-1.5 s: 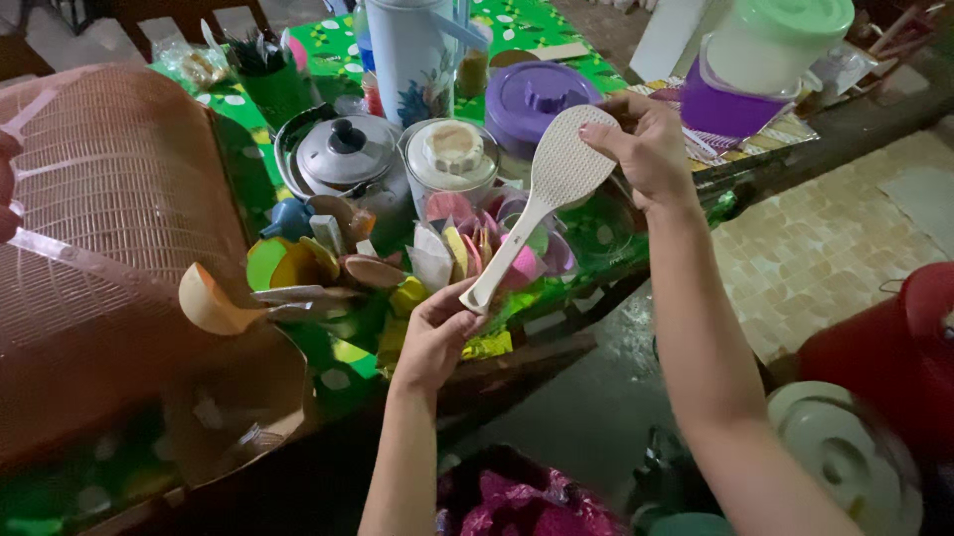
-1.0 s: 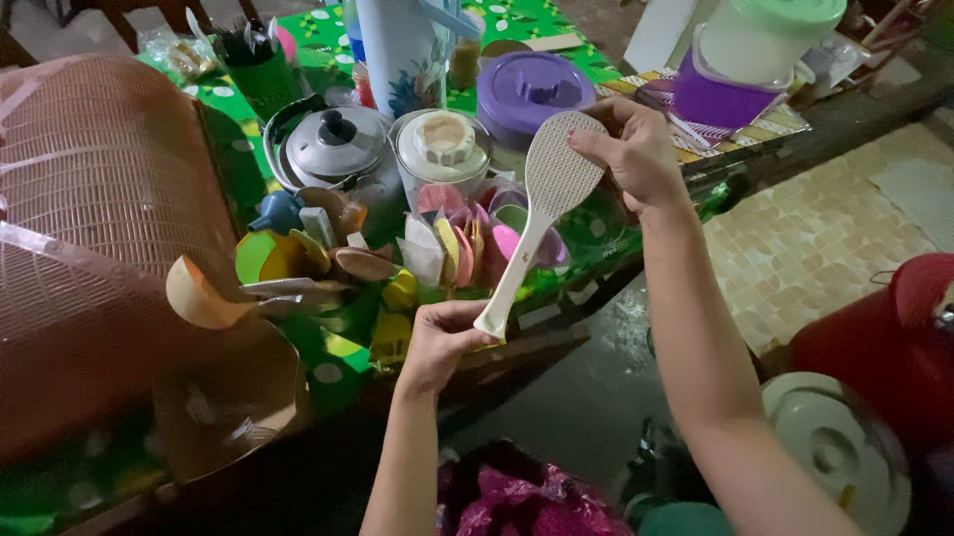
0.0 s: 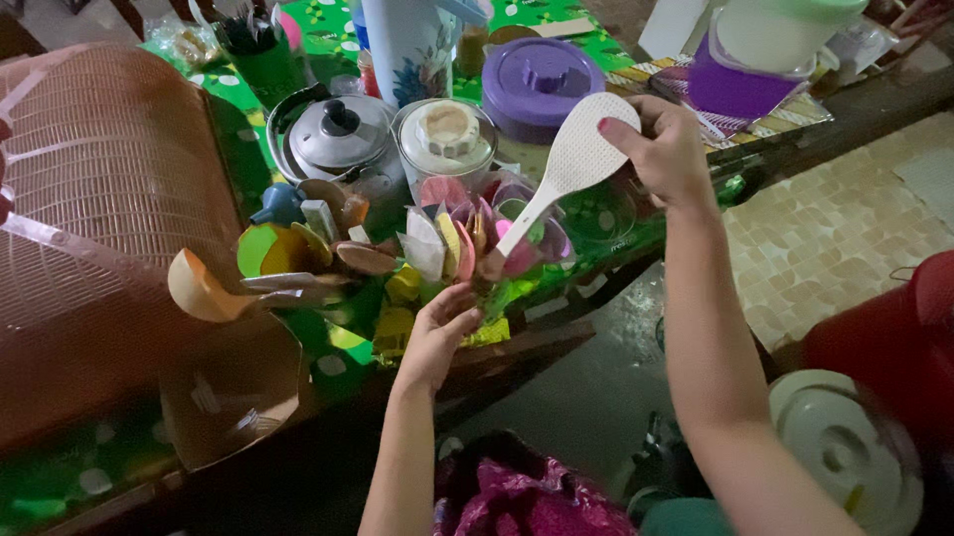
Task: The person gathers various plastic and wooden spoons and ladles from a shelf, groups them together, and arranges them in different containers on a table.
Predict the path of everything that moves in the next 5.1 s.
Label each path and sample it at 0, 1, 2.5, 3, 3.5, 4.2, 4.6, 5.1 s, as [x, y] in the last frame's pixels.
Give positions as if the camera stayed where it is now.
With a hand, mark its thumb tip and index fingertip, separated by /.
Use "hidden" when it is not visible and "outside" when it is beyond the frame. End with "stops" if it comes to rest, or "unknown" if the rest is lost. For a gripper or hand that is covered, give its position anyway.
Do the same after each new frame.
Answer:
white rice paddle: [563, 176] [333, 326] [298, 356] [262, 443] [206, 463] [218, 341] [293, 317] [138, 397]
slim white printed packet: [319, 219] [319, 219] [383, 264] [336, 367] [228, 405] [202, 403] [202, 403] hidden
yellow paddle in pink wrapper: [286, 281] [286, 281] [286, 281] [286, 281] [294, 282] [372, 272] [360, 311] [214, 352]
left hand: [477, 315]/[474, 285] [377, 338]/[381, 328] [352, 328]/[347, 311] [301, 417]/[303, 403] [231, 423]/[239, 423] [272, 332]/[275, 329] [355, 336]/[350, 321] [208, 372]/[230, 356]
right hand: [605, 121]/[606, 113] [331, 223]/[331, 221] [420, 215]/[414, 211] [374, 295]/[377, 287] [309, 270]/[310, 259] [371, 151]/[314, 170] [333, 184]/[286, 231] [299, 298]/[288, 280]

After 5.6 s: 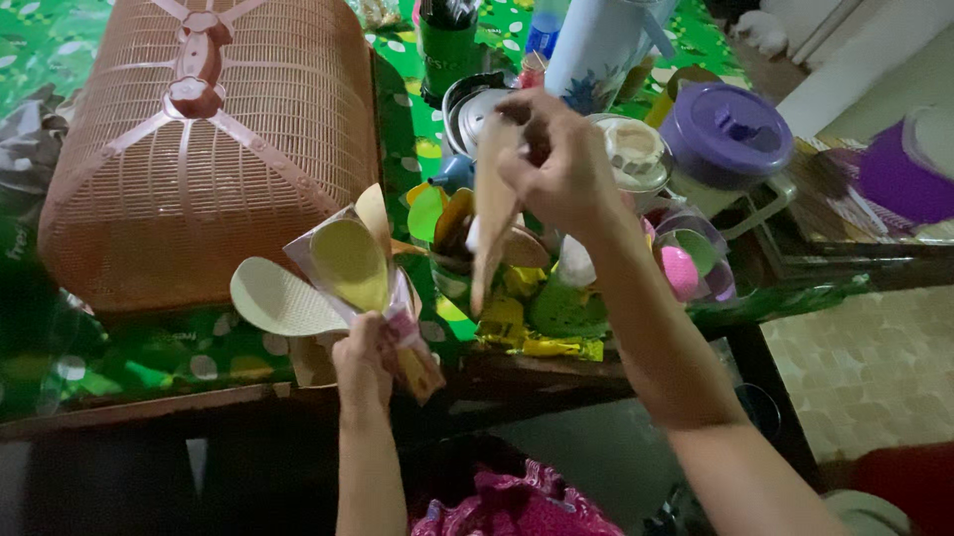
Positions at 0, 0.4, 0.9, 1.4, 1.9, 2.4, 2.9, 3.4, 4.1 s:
white rice paddle: [295, 304] [348, 310] [324, 339] [321, 343] [324, 338] [335, 352] [313, 390] [279, 403] [290, 365]
yellow paddle in pink wrapper: [370, 295] [412, 316] [355, 335] [348, 339] [449, 399] [460, 441] [442, 461] [408, 414] [330, 358]
wrapped wooden paddle with tag: [493, 201] [432, 333] [400, 359] [395, 360] [393, 363] [397, 384] [376, 408] [348, 395] [374, 359]
small orange-handled tool: hidden hidden hidden hidden [483, 293] [453, 361] [436, 374] [384, 343] hidden
amber plastic paddle: [456, 216] [456, 216] [456, 216] [456, 216] [456, 216] [456, 216] [456, 216] [456, 216] [486, 222]
left hand: [371, 318]/[385, 320] [416, 330]/[441, 321] [376, 357]/[413, 324] [389, 365]/[409, 337] [386, 376]/[393, 298] [389, 408]/[422, 338] [366, 419]/[404, 375] [342, 391]/[349, 360] [369, 361]/[384, 352]
right hand: [509, 152]/[503, 113] [374, 244]/[380, 229] [457, 222]/[455, 220] [484, 220]/[485, 214] [507, 221]/[501, 215] [427, 247]/[420, 248] [402, 347]/[398, 353] [392, 339]/[383, 323] [501, 227]/[508, 198]

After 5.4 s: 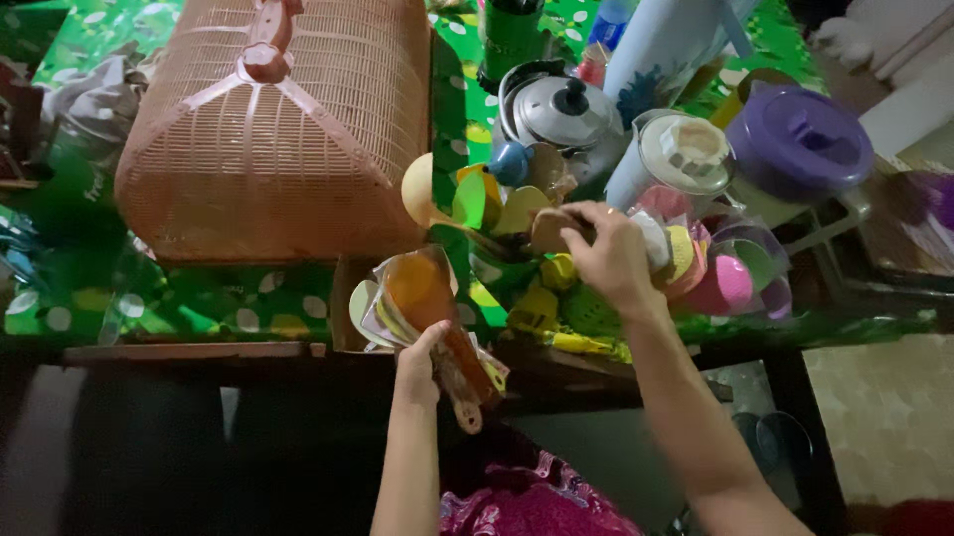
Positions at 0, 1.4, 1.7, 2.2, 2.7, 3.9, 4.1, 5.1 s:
white rice paddle: [362, 307] [370, 311] [372, 305] [382, 301] [386, 302] [342, 302] [350, 309] [337, 325]
wrapped wooden paddle with tag: [456, 395] [447, 422] [456, 405] [446, 409] hidden hidden hidden hidden
amber plastic paddle: [429, 310] [472, 362] [474, 357] hidden hidden hidden hidden hidden
plain wooden paddle: [555, 231] [441, 345] [439, 333] [431, 307] [403, 295] [353, 286] [364, 297] [428, 363]
wooden paddle in red netting: hidden [550, 237] [578, 207] [485, 321] [461, 358] [453, 337] [465, 354] [447, 329]
peach plastic ladle: [422, 194] [422, 194] [422, 194] [422, 194] [422, 194] [399, 219] [382, 238] [344, 273]
wooden spoon in clear wrapper: [549, 170] [549, 170] [549, 170] [549, 170] [549, 170] [549, 170] [549, 170] [531, 183]
left hand: [441, 323]/[444, 313] [439, 333]/[439, 318] [440, 320]/[448, 309] [431, 319]/[444, 327] [440, 326]/[453, 319] [403, 293]/[423, 270] [401, 304]/[424, 282] [399, 313]/[410, 291]
right hand: [564, 232]/[565, 210] [552, 250]/[552, 209] [598, 207]/[606, 173] [489, 230]/[478, 210] [439, 279]/[432, 251] [375, 260]/[384, 245] [376, 275]/[375, 269] [506, 180]/[509, 132]

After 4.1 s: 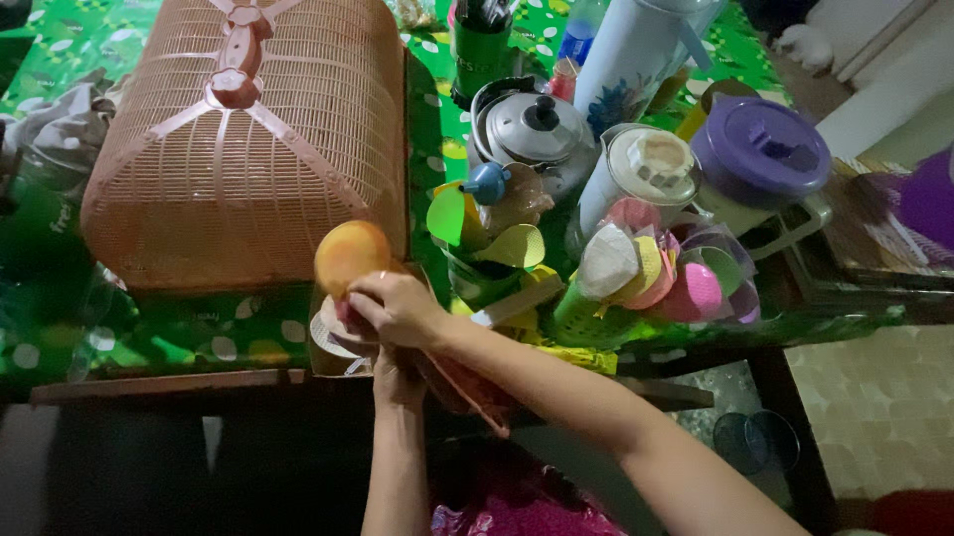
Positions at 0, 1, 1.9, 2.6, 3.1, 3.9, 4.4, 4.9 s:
white rice paddle: [328, 333] [310, 349] [321, 338] [295, 331] [300, 329] [308, 329] [305, 326] [319, 334]
plain wooden paddle: [342, 321] [411, 383] [419, 381] [395, 366] [397, 363] [411, 365] stops
wooden paddle in red netting: [447, 372] [429, 348] [435, 347] [416, 338] [422, 337] [417, 342] [422, 332] [434, 341]
peach plastic ladle: [355, 262] [321, 298] [332, 291] [306, 280] [312, 276] [330, 276] stops
wooden spoon in clear wrapper: [520, 197] [503, 200] [513, 219] [462, 217] [461, 254] [392, 307] [388, 270] [388, 270]
bunch of green and yellow spoons: [477, 229] [477, 229] [477, 229] [477, 229] [477, 229] [477, 229] [477, 229] [455, 225]
left hand: [380, 325]/[403, 302] [377, 334]/[389, 311] [388, 328]/[400, 310] [361, 315]/[368, 313] [364, 309]/[372, 307] [375, 316]/[370, 315] [362, 305]/[295, 317] [401, 285]/[354, 255]
right hand: [351, 299]/[350, 292] [480, 196]/[481, 150] [499, 199]/[491, 193] [488, 192]/[476, 175] [508, 235]/[500, 214] [363, 292]/[347, 288] [509, 252]/[507, 221] [505, 262]/[510, 250]

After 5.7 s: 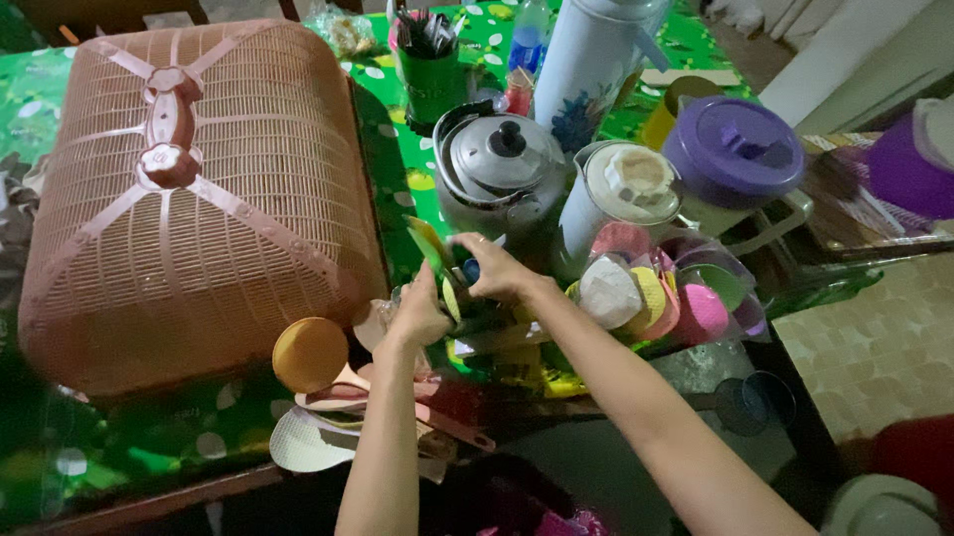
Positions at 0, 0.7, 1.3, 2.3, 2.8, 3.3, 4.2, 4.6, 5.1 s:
bunch of green and yellow spoons: [441, 271] [457, 213] [462, 167] [448, 151] [396, 197] [393, 237] stops
dark red spoons: hidden hidden [473, 290] [354, 337] [358, 376] [343, 357] stops
blue scoop with white utensils: [470, 271] [470, 271] [470, 271] [470, 271] [470, 271] [470, 271] [460, 209] [446, 229] hidden
green plastic Nestea cup: [477, 308] [477, 308] [477, 308] [477, 308] [477, 308] [477, 308] [471, 287] [469, 314] [459, 298]
left hand: [462, 316]/[438, 254] [432, 268]/[418, 229] [455, 253]/[441, 215] [318, 355]/[320, 347] [327, 393]/[315, 384] [416, 326]/[411, 302] [462, 319]/[458, 309] [437, 327]/[430, 319] [440, 350]/[435, 339]
right hand: [463, 296]/[453, 228] [452, 234]/[473, 201] [456, 189]/[469, 161] [442, 161]/[466, 144] [394, 202]/[429, 177] [441, 235]/[435, 233] [456, 247]/[462, 200] [456, 252]/[445, 206] [459, 231]/[477, 217]

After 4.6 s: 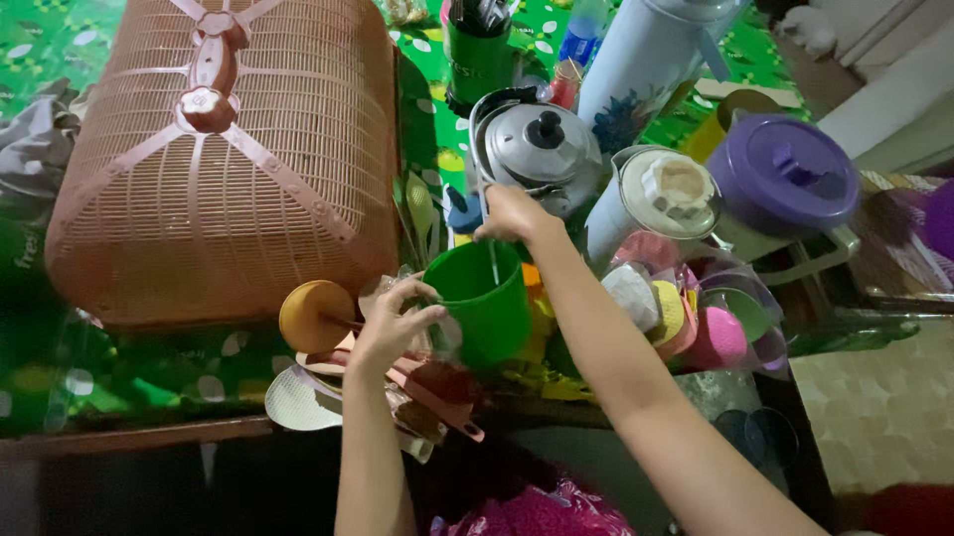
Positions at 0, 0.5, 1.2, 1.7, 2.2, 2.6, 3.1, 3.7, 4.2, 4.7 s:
blue scoop with white utensils: [468, 213] hidden hidden [451, 329] [451, 329] [451, 329] [451, 329] [451, 329] [451, 329] [451, 278]
green plastic Nestea cup: [479, 301] [471, 284] [429, 267] [370, 327] [360, 331] [371, 306] [371, 327] [391, 296] [364, 333] [304, 360]
left hand: [445, 309]/[438, 300] [444, 332]/[440, 321] [387, 322]/[372, 296] [317, 354]/[302, 338] [303, 370]/[275, 344] [249, 374]/[237, 360] [261, 397]/[218, 372] [334, 349]/[262, 344] [335, 383]/[287, 313] [377, 370]/[282, 343]
right hand: [475, 237]/[471, 190] [482, 217]/[502, 206] [449, 294]/[481, 194] [382, 371]/[403, 306] [394, 369]/[378, 348] [386, 354]/[412, 276] [410, 368]/[405, 314] [428, 303]/[454, 232] [429, 348]/[410, 253] [470, 258]/[466, 252]

